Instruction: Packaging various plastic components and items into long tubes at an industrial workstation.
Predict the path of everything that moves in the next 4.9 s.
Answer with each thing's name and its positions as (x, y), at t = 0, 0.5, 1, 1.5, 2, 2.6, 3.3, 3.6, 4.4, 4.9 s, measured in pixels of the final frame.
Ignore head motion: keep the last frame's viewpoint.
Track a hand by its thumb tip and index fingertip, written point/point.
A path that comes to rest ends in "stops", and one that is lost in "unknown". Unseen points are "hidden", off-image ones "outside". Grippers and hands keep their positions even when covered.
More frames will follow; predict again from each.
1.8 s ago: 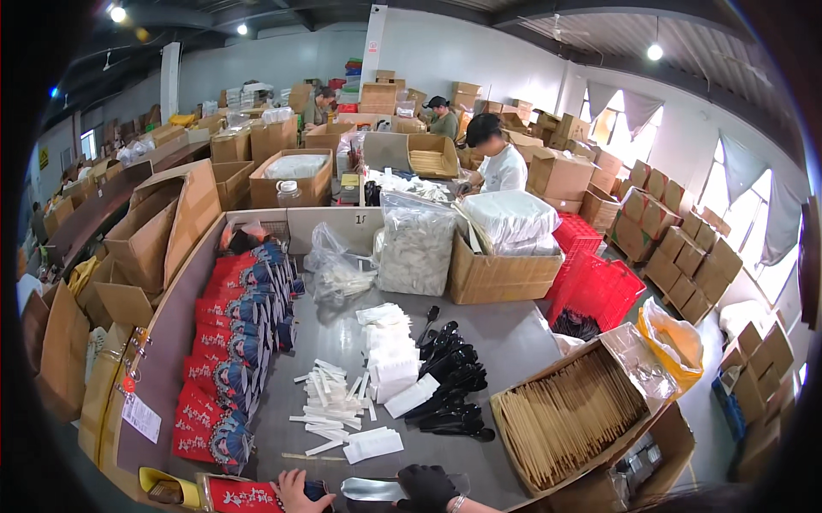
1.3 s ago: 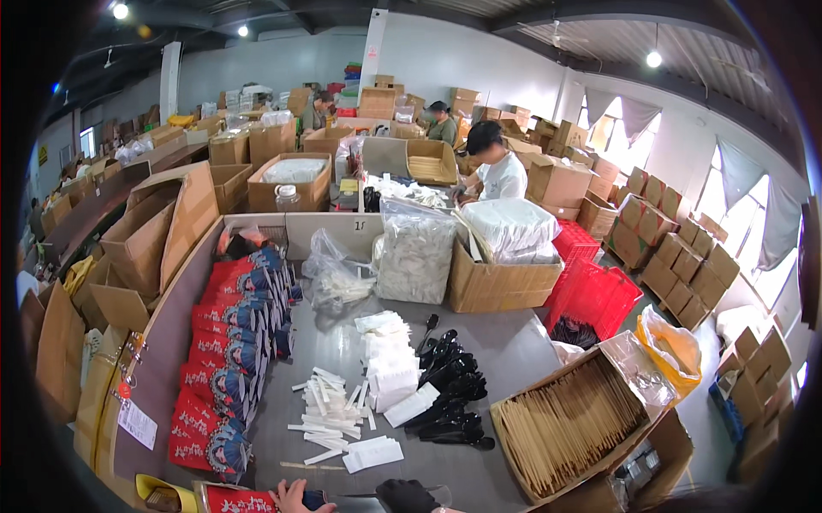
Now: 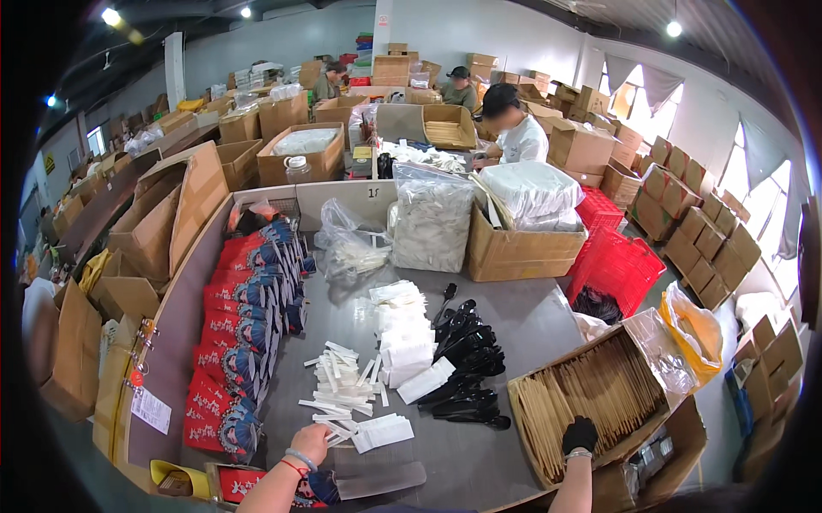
red printed sleeve: (263, 486) (263, 486) (263, 486) (263, 486) (263, 486) (263, 486) (272, 487) (271, 486) (291, 485) (290, 485)
pair of wooden chopsticks: hidden (556, 392) (483, 419) (442, 407) (438, 409) (382, 448) (387, 482) (380, 483) (387, 484) hidden
white napkin packet: (383, 432) (383, 432) (392, 430) (384, 432) (380, 432) (380, 482) (369, 490) (360, 485) hidden hidden
black plastic spoon: hidden hidden hidden (451, 422) (429, 437) (397, 455) (380, 476) (378, 473) (370, 475) hidden
left hand: (327, 438)/(328, 436) (328, 448)/(324, 445) (384, 444)/(386, 437) (376, 449)/(374, 433) (377, 451)/(371, 442) (370, 509)/(369, 490) (341, 509)/(330, 476) (344, 506)/(334, 474) (366, 498)/(359, 468) (359, 489)/(370, 476)
right hand: (571, 426)/(576, 424) (540, 419)/(537, 425) (474, 438)/(472, 438) (467, 428)/(471, 418) (469, 423)/(469, 417) (411, 460)/(416, 455) (428, 480)/(413, 470) (419, 479)/(402, 470) (404, 480)/(401, 476) (387, 491)/(384, 465)

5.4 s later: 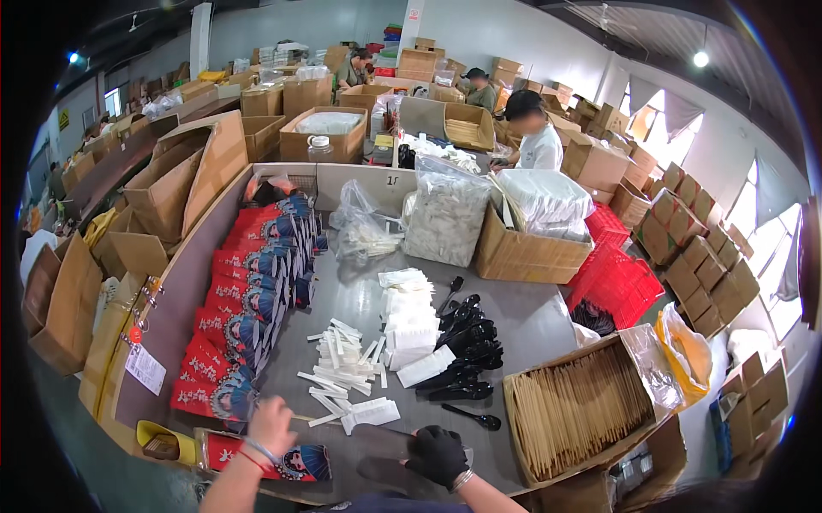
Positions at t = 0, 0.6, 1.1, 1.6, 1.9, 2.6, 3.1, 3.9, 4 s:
metal scoop guide: (401, 445) (386, 455) (375, 458) (349, 463) (375, 458) stops
pair of wooden chopsticks: hidden hidden hidden hidden hidden hidden (501, 404) (452, 412) (450, 413)
left hand: (301, 436)/(295, 421) (335, 463)/(306, 439) (334, 461)/(306, 437) (328, 458)/(308, 430) (319, 410)/(320, 395) (341, 409)/(336, 408) (344, 419)/(338, 418) (363, 423)/(356, 407) (363, 423)/(356, 411)
right hand: (404, 463)/(415, 437) (393, 470)/(400, 445) (384, 474)/(387, 446) (360, 470)/(354, 444) (532, 425)/(542, 417) (574, 425)/(578, 430) (495, 426)/(492, 427) (454, 434)/(455, 435) (450, 433)/(454, 436)

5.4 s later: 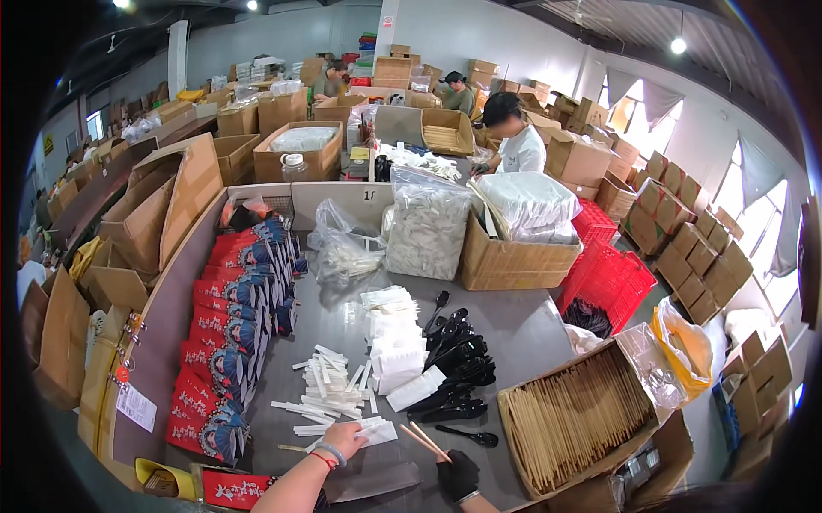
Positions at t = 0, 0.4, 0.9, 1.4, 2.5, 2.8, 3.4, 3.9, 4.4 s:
red printed sleeve: (252, 490) (252, 490) (252, 490) (252, 490) (259, 490) (260, 492) (265, 493) (267, 494) (278, 488)
pair of wooden chopsticks: (425, 441) (424, 440) (422, 445) (451, 408) (377, 486) (364, 488) (375, 486) (372, 487) (378, 485)
white napkin packet: (376, 431) (375, 430) (374, 434) (363, 485) (354, 490) (348, 487) (351, 481) (348, 481) hidden
black plastic spoon: (470, 435) (470, 435) (470, 435) (454, 428) (366, 478) stops
left hand: (368, 440)/(360, 434) (371, 437)/(361, 434) (366, 444)/(359, 437) (349, 497)/(348, 486) (329, 512)/(316, 480) (333, 510)/(320, 478) (337, 511)/(325, 477) (341, 510)/(328, 477) (357, 500)/(349, 468)
right hand: (439, 456)/(444, 458) (439, 456)/(443, 458) (438, 460)/(442, 460) (469, 435)/(473, 429) (419, 480)/(402, 471) (402, 487)/(386, 478) (413, 483)/(401, 477) (404, 485)/(391, 477) (381, 491)/(379, 482)

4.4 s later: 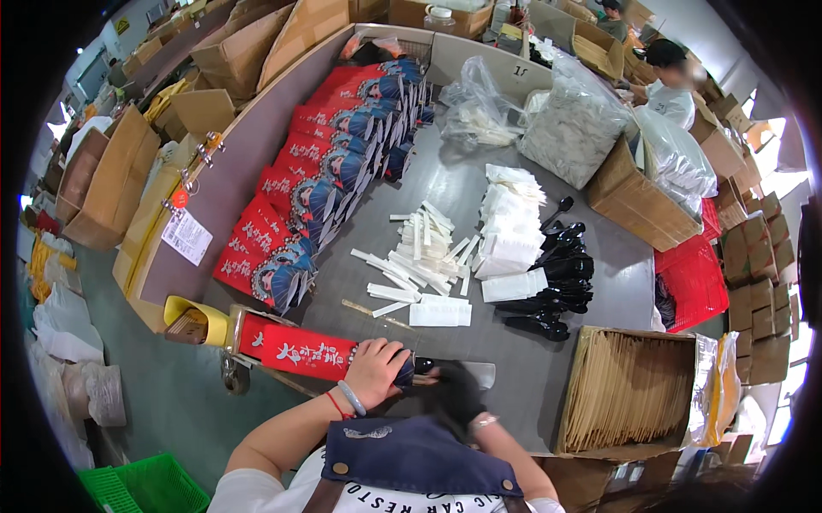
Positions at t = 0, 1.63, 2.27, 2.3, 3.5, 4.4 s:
metal scoop guide: (462, 373) (422, 380) (413, 374) stops
red printed sleeve: (321, 354) (257, 280) stops
white napkin packet: hidden (441, 315) (441, 315) (441, 315) (446, 320) (418, 379)
left hand: (398, 388)/(408, 352) (382, 373)/(356, 334) (380, 308)/(376, 304) (378, 305)/(375, 302) (407, 327)/(409, 312) (389, 381)/(391, 377)
right hand: (426, 386)/(428, 375) (431, 400)/(447, 376) (582, 395)/(593, 393) (590, 399)/(601, 397) (595, 403)/(601, 403) (521, 341)/(526, 335)

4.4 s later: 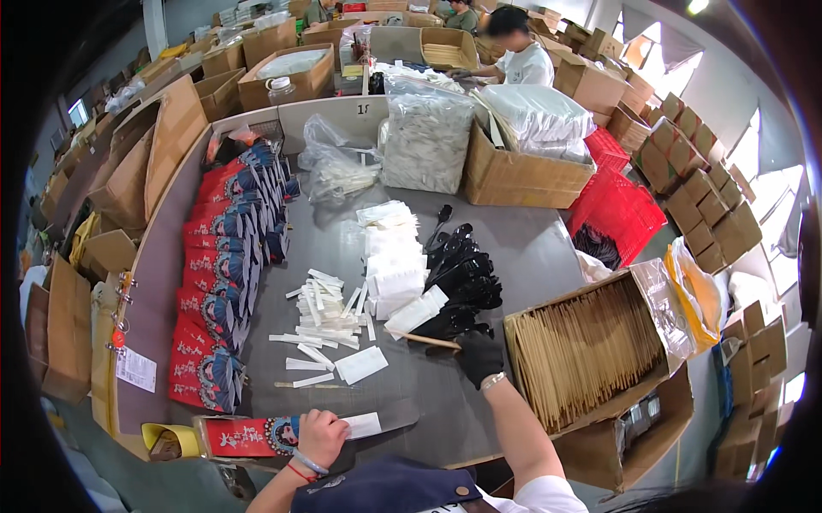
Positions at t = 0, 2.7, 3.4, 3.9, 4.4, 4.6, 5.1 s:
red printed sleeve: (263, 436) (263, 436) (263, 436) (253, 435) (268, 436) (273, 435) (281, 427)
pair of wooden chopsticks: (426, 340) (358, 394) (340, 405) (375, 415) (365, 425) (382, 421) hidden
black plastic spoon: hidden (382, 401) (352, 415) (369, 412) (358, 416) (360, 414) hidden
left hand: (347, 434)/(346, 430) (344, 449)/(342, 432) (348, 453)/(345, 437) (329, 452)/(313, 417) (345, 446)/(330, 412) (349, 443)/(336, 410) (346, 426)/(358, 416)
right hand: (454, 352)/(456, 344) (390, 404)/(396, 396) (372, 412)/(375, 401) (413, 416)/(402, 404) (385, 427)/(370, 417) (402, 416)/(402, 412) (377, 429)/(374, 404)

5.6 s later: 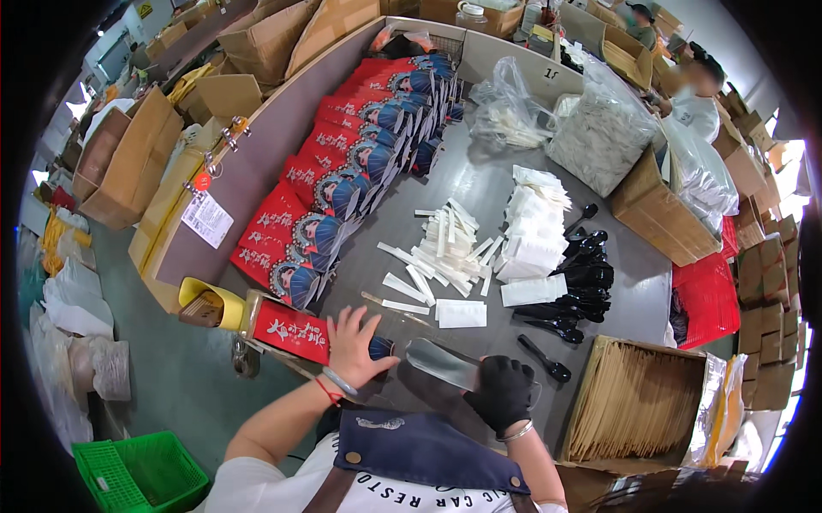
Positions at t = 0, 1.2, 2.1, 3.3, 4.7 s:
pair of wooden chopsticks: hidden hidden (589, 348) (516, 323) (439, 366)
white napkin packet: (461, 313) (461, 313) (464, 313) (431, 382) (417, 368)
black plastic spoon: hidden hidden (536, 352) (527, 342) (442, 357)
left hand: (393, 360)/(377, 318) (439, 314)/(431, 310) (449, 323)/(447, 307) (414, 374)/(420, 359) (383, 382)/(388, 344)
right hand: (466, 393)/(483, 364) (603, 419)/(607, 422) (560, 376)/(567, 376) (538, 353)/(539, 348) (480, 384)/(473, 368)

